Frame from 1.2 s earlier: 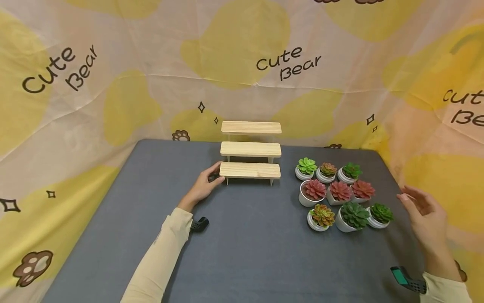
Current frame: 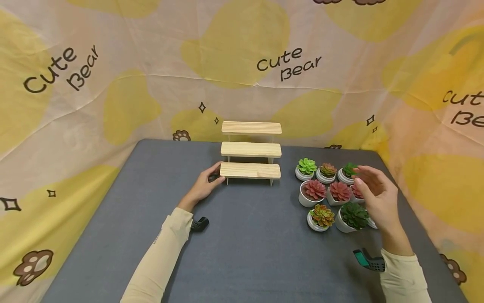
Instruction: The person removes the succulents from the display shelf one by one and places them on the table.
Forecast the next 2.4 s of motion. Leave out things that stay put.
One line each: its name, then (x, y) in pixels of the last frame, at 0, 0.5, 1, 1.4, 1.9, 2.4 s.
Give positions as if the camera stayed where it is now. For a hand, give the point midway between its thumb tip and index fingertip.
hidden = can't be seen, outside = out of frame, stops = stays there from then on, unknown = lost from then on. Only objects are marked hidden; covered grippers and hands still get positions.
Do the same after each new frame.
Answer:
right hand: (355, 174) (341, 169) (325, 163) (311, 159) (293, 155) (286, 153)

